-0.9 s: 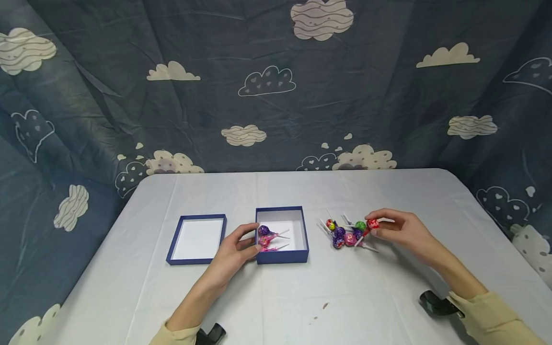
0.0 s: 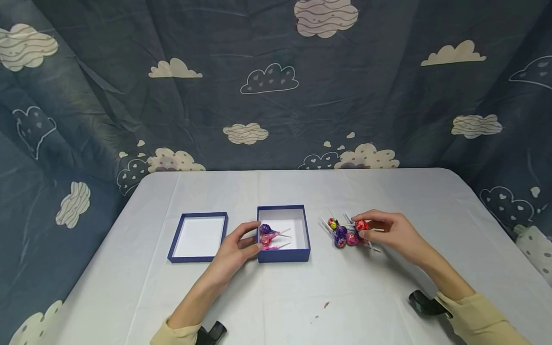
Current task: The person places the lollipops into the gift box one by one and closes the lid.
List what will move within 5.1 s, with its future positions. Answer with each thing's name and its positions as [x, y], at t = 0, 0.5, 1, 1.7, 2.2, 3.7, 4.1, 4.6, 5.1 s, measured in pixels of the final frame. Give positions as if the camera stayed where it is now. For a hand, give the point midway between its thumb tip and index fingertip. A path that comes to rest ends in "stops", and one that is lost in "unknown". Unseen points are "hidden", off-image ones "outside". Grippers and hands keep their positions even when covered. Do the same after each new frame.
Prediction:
red lollipop: [362, 226] [350, 224] [335, 222] [313, 217] [299, 217] [274, 239] [274, 242] [275, 244] [279, 247]
right hand: [364, 225] [353, 224] [339, 221] [317, 218] [303, 218] [283, 240] [284, 242] [284, 243] [281, 235]

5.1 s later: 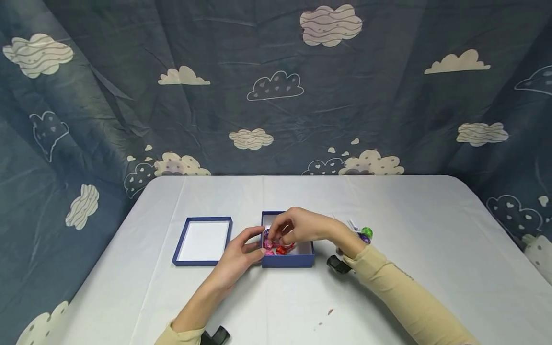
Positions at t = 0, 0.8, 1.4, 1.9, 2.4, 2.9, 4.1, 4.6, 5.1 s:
pink lollipop: hidden [355, 248] [355, 248] [355, 248] [356, 246] [357, 253] [357, 253] [347, 238] [329, 224]
right hand: [285, 239] [311, 227] [338, 231] [358, 240] [365, 245] [364, 252] [360, 253] [353, 238] [335, 223]

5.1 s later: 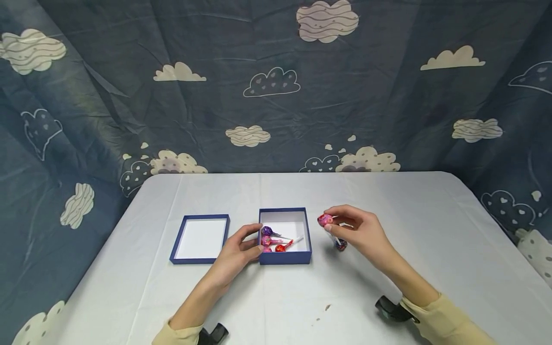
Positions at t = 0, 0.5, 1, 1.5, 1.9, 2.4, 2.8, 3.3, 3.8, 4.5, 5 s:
pink lollipop: [326, 220] [299, 217] [281, 219] [273, 219] [271, 222] stops
right hand: [332, 220] [307, 217] [286, 220] [279, 220] stops

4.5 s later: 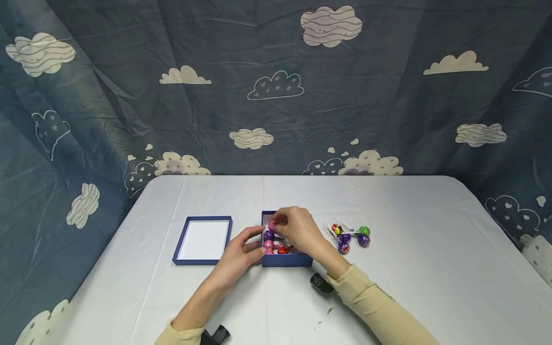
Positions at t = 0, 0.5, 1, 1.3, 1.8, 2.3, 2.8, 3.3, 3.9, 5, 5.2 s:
purple lollipop: [343, 247] [343, 247] [343, 247] [343, 247] [343, 247] [343, 247] [344, 248] [336, 252] [332, 255] [327, 247] [326, 242]
right hand: [281, 225] [280, 225] [291, 230] [305, 230] [331, 236] [347, 243] [348, 247] [343, 251] [338, 257] [332, 249] [330, 244]

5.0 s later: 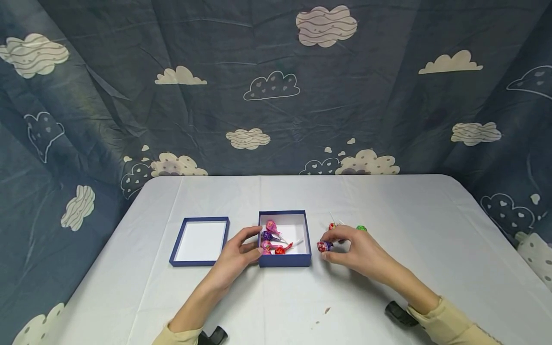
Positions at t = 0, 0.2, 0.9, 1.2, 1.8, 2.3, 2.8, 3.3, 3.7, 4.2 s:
purple lollipop: [324, 246] [323, 242] [309, 226] [297, 222] [282, 226] [279, 230] [278, 232] [277, 237] stops
right hand: [329, 248] [327, 244] [312, 227] [301, 224] [287, 228] [283, 232] [284, 233] [282, 237] stops

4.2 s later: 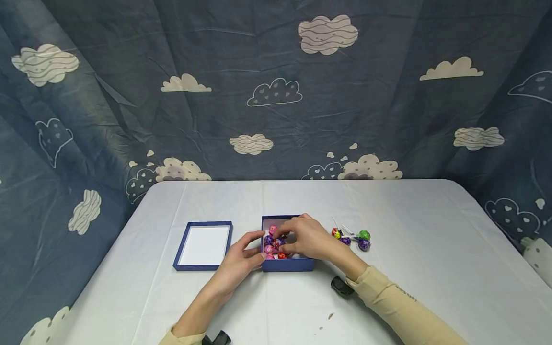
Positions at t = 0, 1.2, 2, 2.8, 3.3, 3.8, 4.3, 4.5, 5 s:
right hand: [285, 244] [300, 233] [347, 229] [371, 232] [373, 232] [371, 234] [370, 234] [371, 231] [373, 225]

